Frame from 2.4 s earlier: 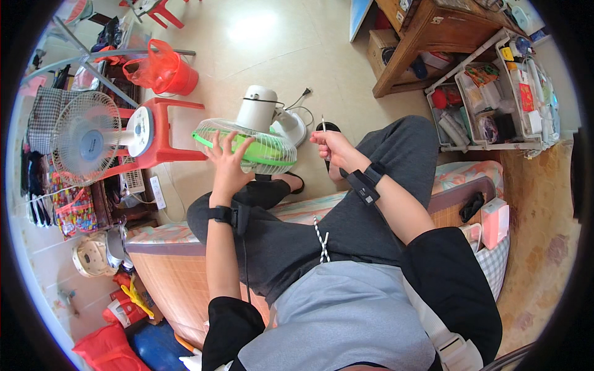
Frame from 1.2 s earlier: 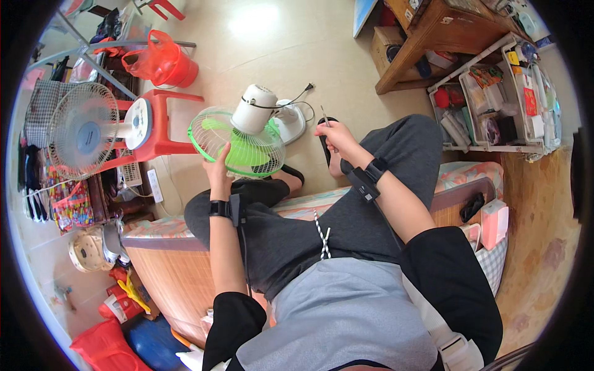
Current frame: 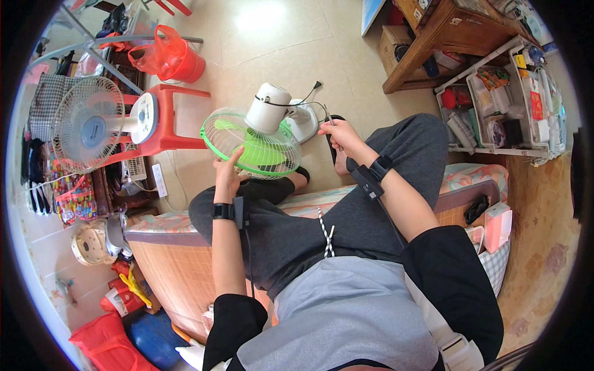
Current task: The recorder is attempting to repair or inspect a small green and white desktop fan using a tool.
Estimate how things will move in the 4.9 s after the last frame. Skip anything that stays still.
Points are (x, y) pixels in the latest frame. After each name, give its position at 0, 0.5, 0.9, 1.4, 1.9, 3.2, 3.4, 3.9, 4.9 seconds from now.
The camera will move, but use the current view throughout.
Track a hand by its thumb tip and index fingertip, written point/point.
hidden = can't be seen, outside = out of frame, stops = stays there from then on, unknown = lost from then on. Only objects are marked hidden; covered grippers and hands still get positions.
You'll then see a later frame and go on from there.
green and white desk fan: (260, 132) (260, 131) (273, 126) (286, 123) (290, 121) (277, 140) (277, 142) (287, 141) (287, 133)
small screwdriver: (333, 128) (333, 125) (336, 118) (344, 116) (341, 111) (332, 115) (330, 113) (332, 107) (336, 129)
left hand: (241, 149)/(227, 151) (243, 153)/(223, 149) (261, 166)/(235, 142) (275, 164)/(250, 135) (279, 161)/(254, 132) (259, 171)/(233, 149) (260, 174)/(234, 153) (262, 159)/(251, 152) (255, 153)/(245, 147)
right hand: (322, 127)/(323, 131) (321, 125)/(322, 129) (319, 119)/(326, 118) (329, 110)/(332, 118) (328, 111)/(339, 113) (314, 118)/(312, 118) (314, 118)/(311, 118) (319, 108)/(313, 105) (326, 130)/(329, 133)

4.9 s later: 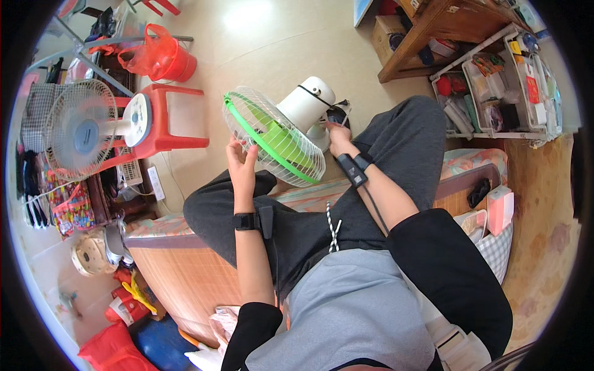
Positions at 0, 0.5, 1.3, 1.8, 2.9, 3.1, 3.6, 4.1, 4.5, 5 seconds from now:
green and white desk fan: (287, 125) (285, 127) (288, 126) (287, 127) (287, 122) (285, 124) (288, 124) (288, 127) (284, 135) (283, 141)
small screwdriver: (334, 120) (334, 123) (326, 134) (328, 136) (331, 125) (329, 125) (325, 133) (326, 136) (325, 142) (325, 143)
left hand: (255, 147)/(244, 142) (260, 154)/(246, 147) (264, 154)/(251, 146) (264, 156)/(250, 147) (261, 151)/(250, 143) (259, 152)/(246, 145) (260, 154)/(248, 146) (264, 164)/(249, 155) (262, 177)/(245, 168) (255, 184)/(241, 173)
right hand: (324, 121)/(327, 124) (318, 130)/(324, 131) (325, 126)/(322, 125) (326, 129)/(325, 129) (324, 129)/(324, 128) (319, 128)/(320, 128) (322, 127)/(320, 128) (322, 130)/(322, 134) (322, 137)/(322, 140) (321, 141)/(325, 141)

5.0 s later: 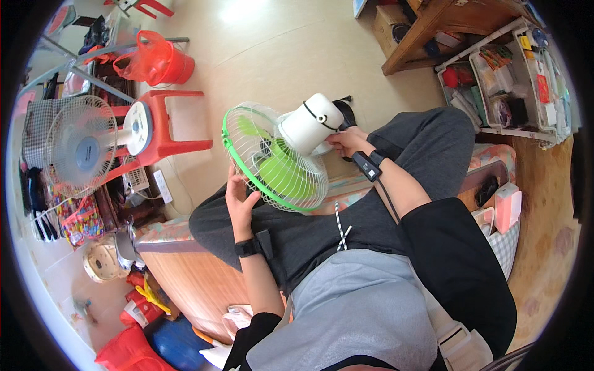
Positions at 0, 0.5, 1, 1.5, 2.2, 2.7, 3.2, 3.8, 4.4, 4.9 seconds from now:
small screwdriver: (330, 141) (328, 137) (328, 132) (328, 134) (328, 134) (327, 136) (329, 137) (336, 120) (333, 130) (332, 131)
left hand: (261, 191)/(246, 180) (258, 187)/(245, 179) (262, 180)/(249, 169) (263, 176)/(250, 163) (257, 174)/(247, 160) (254, 173)/(243, 160) (253, 174)/(244, 162) (253, 176)/(247, 166) (269, 171)/(246, 163) (269, 171)/(240, 151)
right hand: (326, 139)/(330, 139) (323, 137)/(324, 137) (320, 132)/(325, 132) (326, 130)/(329, 134) (329, 127)/(325, 131) (328, 128)/(323, 134) (327, 130)/(323, 134) (323, 131)/(330, 132) (331, 130)/(330, 132) (328, 131)/(326, 132)

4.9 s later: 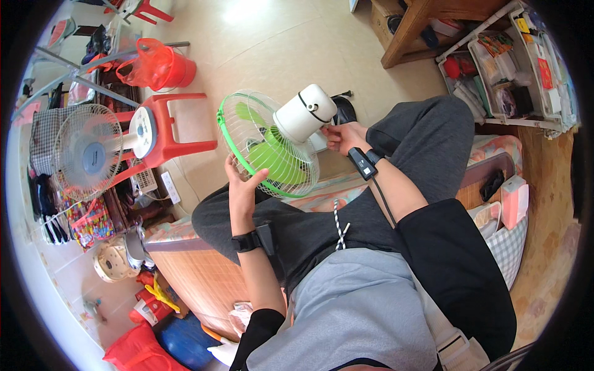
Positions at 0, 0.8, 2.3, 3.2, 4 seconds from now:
green and white desk fan: (280, 134) (321, 125) (290, 128) (288, 122) (284, 117)
left hand: (265, 169)/(238, 151) (307, 162)/(286, 133) (246, 157)/(270, 148) (284, 151)/(249, 146) (286, 145)/(245, 136)
right hand: (328, 127)/(326, 129) (335, 130)/(334, 136) (326, 126)/(326, 131) (324, 123)/(326, 129) (325, 115)/(319, 125)

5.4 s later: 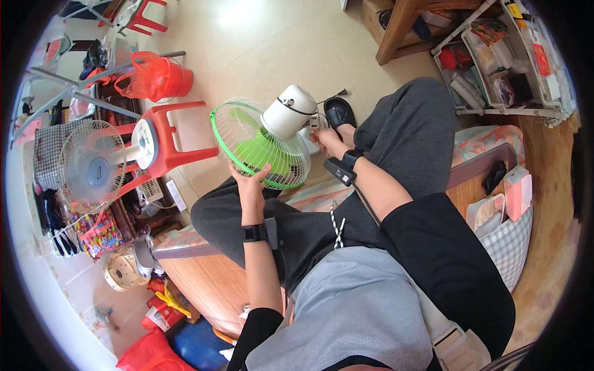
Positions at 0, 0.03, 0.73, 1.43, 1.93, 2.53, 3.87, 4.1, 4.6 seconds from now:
left hand: (267, 166)/(235, 156) (267, 166)/(234, 156) (266, 174)/(246, 168) (266, 174)/(230, 154) stops
right hand: (313, 128)/(310, 135) (313, 128)/(309, 136) (313, 124)/(313, 133) (310, 126)/(311, 133) (312, 125)/(308, 129) (314, 126)/(314, 128) (311, 126)/(319, 128) (313, 125)/(322, 128) (314, 125)/(317, 132)

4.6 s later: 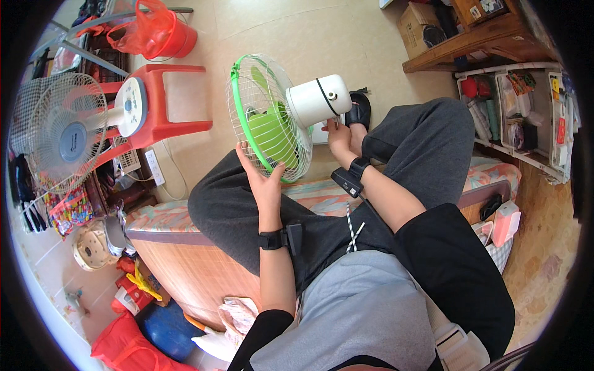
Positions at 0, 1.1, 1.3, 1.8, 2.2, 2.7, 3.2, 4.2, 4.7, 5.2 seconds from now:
green and white desk fan: (287, 112) (286, 107) (285, 107) (286, 107) (285, 106) (283, 106) (285, 106) (286, 115) (284, 133) (279, 138)
small screwdriver: (335, 124) (333, 121) (334, 119) hidden hidden hidden hidden (361, 137) (316, 147) (254, 166)
left hand: (282, 167)/(240, 143) (282, 158)/(239, 137) (282, 157)/(239, 137) (283, 158)/(239, 137) (283, 158)/(239, 136) (281, 159)/(238, 137) (279, 158)/(238, 136) (281, 152)/(239, 136) (285, 163)/(240, 141) (258, 161)/(248, 140)
right hand: (328, 119)/(327, 125) (333, 114)/(324, 122) (321, 115)/(332, 121) (323, 118)/(335, 116) (323, 117)/(332, 114) (322, 118)/(331, 116) (324, 117)/(330, 114) (358, 127)/(349, 126) (315, 153)/(307, 138) (276, 180)/(270, 168)

